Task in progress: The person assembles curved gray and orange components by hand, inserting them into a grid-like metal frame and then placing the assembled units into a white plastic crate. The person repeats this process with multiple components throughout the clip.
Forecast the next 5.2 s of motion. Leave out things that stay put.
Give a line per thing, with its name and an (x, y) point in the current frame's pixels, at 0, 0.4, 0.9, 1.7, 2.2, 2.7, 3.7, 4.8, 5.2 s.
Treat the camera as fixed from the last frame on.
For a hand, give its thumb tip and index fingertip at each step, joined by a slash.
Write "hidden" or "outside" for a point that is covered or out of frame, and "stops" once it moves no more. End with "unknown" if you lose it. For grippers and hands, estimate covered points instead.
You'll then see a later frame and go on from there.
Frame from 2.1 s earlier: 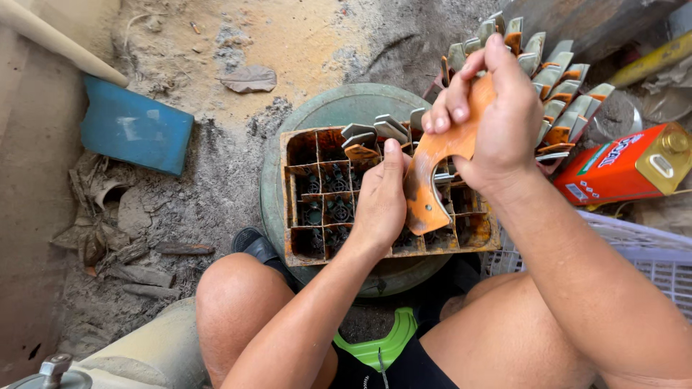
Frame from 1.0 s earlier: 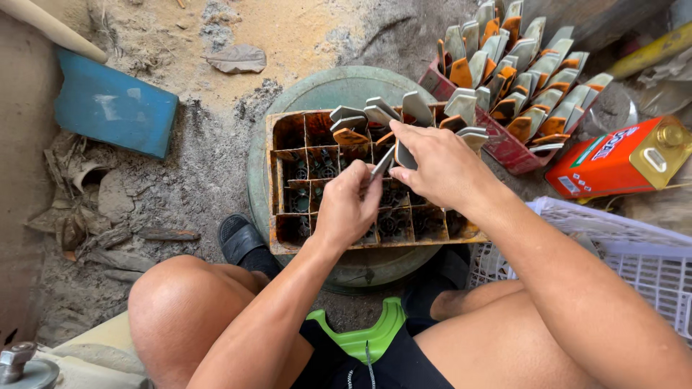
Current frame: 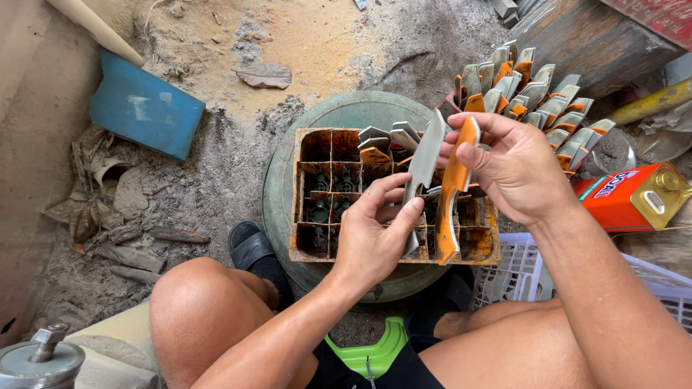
orange curved piece with gray backing: (454, 182) (443, 176) (445, 178) (430, 186) (420, 180) (424, 190) (433, 202) (433, 217) (451, 222)
gray curved piece: (423, 168) (430, 173) (434, 175) (424, 184) (415, 177) (420, 189) (427, 199) (429, 215) (448, 221)
left hand: (418, 202)/(410, 176) (424, 206)/(417, 178) (428, 207)/(421, 179) (420, 204)/(421, 191) (412, 196)/(414, 186) (420, 212)/(429, 222) (404, 200)/(426, 240) (429, 217)/(438, 262) (429, 213)/(442, 264)
right hand: (465, 147)/(453, 121) (445, 151)/(438, 119) (446, 150)/(439, 116) (422, 157)/(425, 129) (413, 185)/(427, 107) (418, 192)/(431, 116) (470, 132)/(430, 164) (444, 100)/(437, 171) (494, 75)/(466, 151)

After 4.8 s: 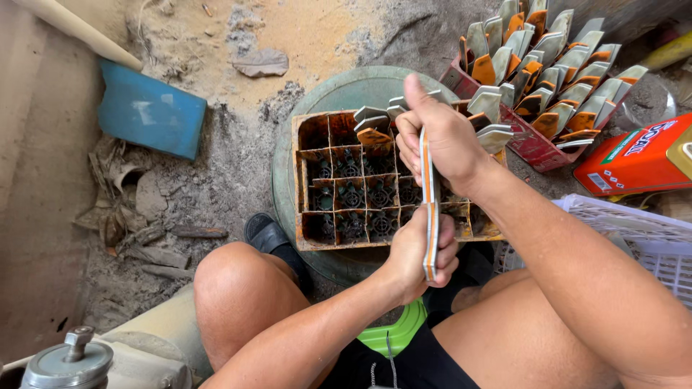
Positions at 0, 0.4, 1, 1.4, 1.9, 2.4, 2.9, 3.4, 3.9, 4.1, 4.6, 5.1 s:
orange curved piece with gray backing: (430, 197) (449, 200) (475, 142) (681, 238) (576, 269) (598, 267) (586, 273) (584, 270) (587, 273) (587, 271) (600, 263) (632, 255)
gray curved piece: (425, 194) (442, 199) (460, 147) hidden hidden hidden hidden hidden hidden hidden hidden hidden
left hand: (430, 197)/(442, 242) (429, 192)/(446, 243) (462, 181)/(465, 200) (428, 240)/(414, 244) (389, 244)/(373, 255) (380, 240)/(364, 258) (378, 236)/(362, 255) (382, 234)/(365, 252) (384, 233)/(368, 251) (385, 234)/(369, 252) (407, 238)/(390, 255) (422, 250)/(403, 236)
right hand: (425, 75)/(429, 149) (471, 41)/(455, 125) (504, 172)/(509, 148) (681, 249)/outside (577, 281)/(594, 284) (572, 275)/(588, 279) (591, 285)/(608, 286) (587, 283)/(604, 283) (587, 284)/(611, 280) (588, 282)/(606, 278) (587, 265)/(610, 263) (583, 183)/(598, 179)

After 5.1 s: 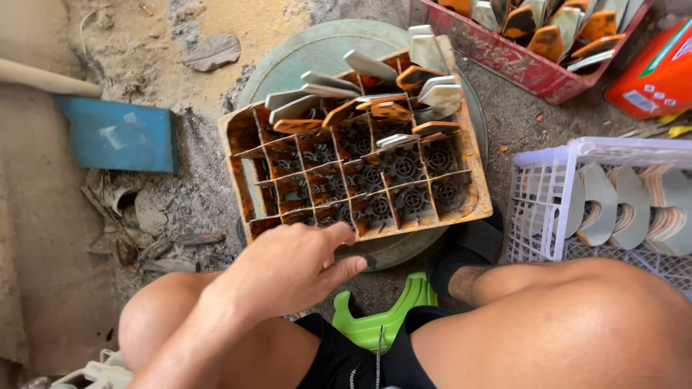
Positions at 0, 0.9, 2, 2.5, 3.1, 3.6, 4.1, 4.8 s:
gray curved piece: (443, 99) hidden (319, 137) (295, 163) (267, 135) (267, 137) (273, 140) (271, 145)
orange curved piece with dark stains: (435, 128) (435, 128) (435, 128) (435, 128) (435, 128) (414, 122) (402, 115) (406, 110)
left hand: (359, 265)/(347, 246) (322, 280)/(305, 258) (300, 244)/(287, 230) (299, 231)/(306, 198) (268, 199)/(278, 174) (271, 205)/(282, 182) (275, 211)/(285, 187) (271, 214)/(280, 192)
right hand: (594, 117)/(618, 104) (389, 145)/(397, 137) (304, 121)/(283, 124) (281, 166)/(260, 110) (395, 130)/(399, 116) (405, 144)/(414, 132) (391, 141)/(360, 122) (382, 134)/(389, 117)

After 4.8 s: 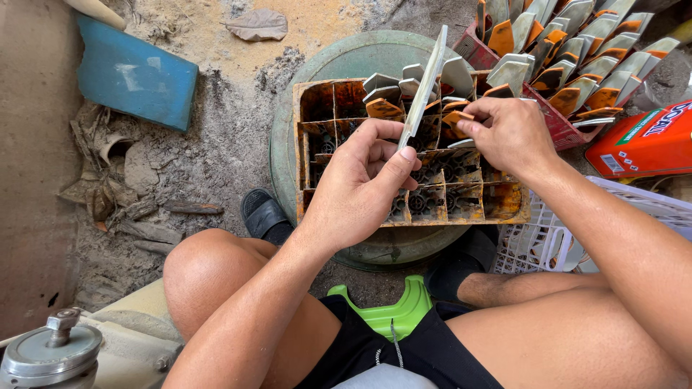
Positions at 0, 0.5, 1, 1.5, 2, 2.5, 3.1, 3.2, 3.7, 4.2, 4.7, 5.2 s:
gray curved piece: (424, 92) (415, 92) (397, 92) (452, 164) (465, 139) (486, 142) (467, 134) (468, 131) (469, 123) (462, 137) (460, 144) (449, 146)
orange curved piece with dark stains: (457, 121) (458, 118) (471, 107) (447, 123) (423, 120) (439, 159) (451, 119) (454, 119) (455, 119) (451, 131) (454, 143) (443, 146)
left hand: (411, 152)/(411, 139) (403, 153)/(403, 140) (389, 155)/(391, 138) (435, 207)/(443, 198) (449, 188)/(434, 152) (450, 189)/(434, 178) (433, 160)/(427, 142) (436, 161)/(430, 143) (438, 165)/(432, 149) (445, 169)/(436, 157) (448, 180)/(445, 166) (442, 180)/(443, 177)
right hand: (460, 127)/(467, 116) (468, 117)/(473, 118) (490, 98)/(498, 88) (485, 109)/(489, 88) (465, 142)/(449, 130) (508, 105)/(467, 122) (482, 128)/(455, 87) (473, 131)/(450, 91) (469, 129)/(448, 90) (463, 149)/(456, 52) (451, 160)/(464, 48) (454, 126)/(431, 97)

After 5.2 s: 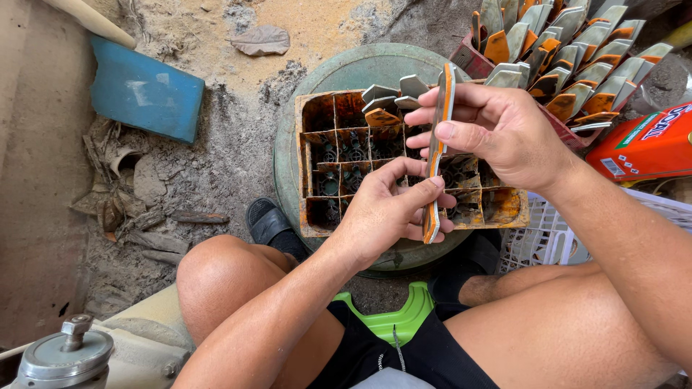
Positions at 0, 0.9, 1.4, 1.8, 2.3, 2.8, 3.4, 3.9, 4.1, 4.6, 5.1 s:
gray curved piece: (441, 149) (436, 156) (466, 166) (467, 169) (460, 151) (471, 131) (579, 109) (495, 118) (530, 100) (520, 107) (464, 121)
orange curved piece with dark stains: (436, 149) (431, 156) (461, 166) (460, 168) (454, 151) (464, 123) (573, 108) (486, 120) (522, 99) (514, 107) (455, 121)
gray curved piece: hidden hidden hidden hidden hidden hidden (475, 147) (461, 110) (471, 105) (421, 111) (426, 122)
left hand: (435, 181)/(437, 179) (436, 182)/(441, 183) (434, 169)/(446, 209) (437, 168)/(449, 214) (424, 152)/(447, 201) (424, 119)/(452, 132) (465, 154)/(459, 143) (465, 108)/(453, 115) (461, 129)/(444, 109) (422, 153)/(409, 111) (431, 160)/(429, 130)
right hand: (444, 130)/(423, 103) (434, 138)/(422, 112) (525, 38)/(470, 117) (487, 29)/(466, 118) (529, 9)/(462, 104) (507, 39)/(461, 101) (580, 45)/(576, 69) (466, 140)/(478, 99) (464, 136)/(470, 86) (528, 33)/(505, 47) (483, 55)/(459, 63)

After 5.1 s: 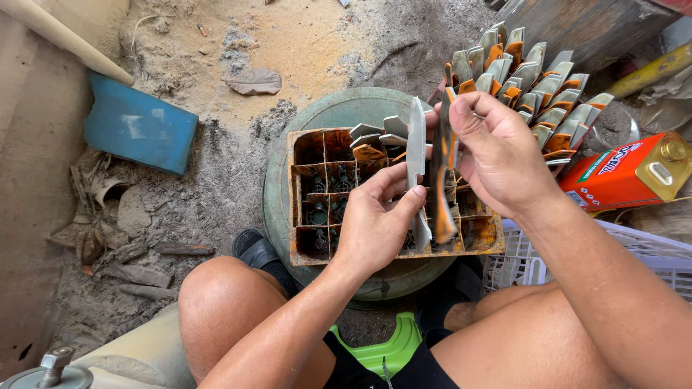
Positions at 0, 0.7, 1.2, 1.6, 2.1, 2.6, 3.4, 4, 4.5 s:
gray curved piece: (451, 157) (443, 172) (436, 176) (438, 179) (441, 178) (442, 182) (448, 181) (447, 188) (452, 200)
orange curved piece with dark stains: (443, 157) (438, 172) (432, 176) (434, 179) (437, 178) (438, 182) (444, 181) (442, 188) (449, 200)
gray curved piece: (416, 157) (428, 168) (425, 173) (429, 177) (428, 178) (430, 180) (437, 177) (434, 182) (443, 198)
left hand: (422, 192)/(418, 164) (428, 195)/(423, 163) (428, 195)/(430, 171) (435, 206)/(440, 187) (434, 211)/(435, 190) (435, 215)/(438, 198) (440, 213)/(445, 198) (409, 172)/(439, 213) (425, 186)/(439, 234)
right hand: (465, 102)/(444, 107) (450, 120)/(428, 117) (433, 131)/(420, 122) (428, 193)/(428, 102) (436, 169)/(423, 132) (432, 203)/(437, 104) (437, 184)/(440, 102) (438, 199)/(442, 111) (461, 77)/(438, 136)

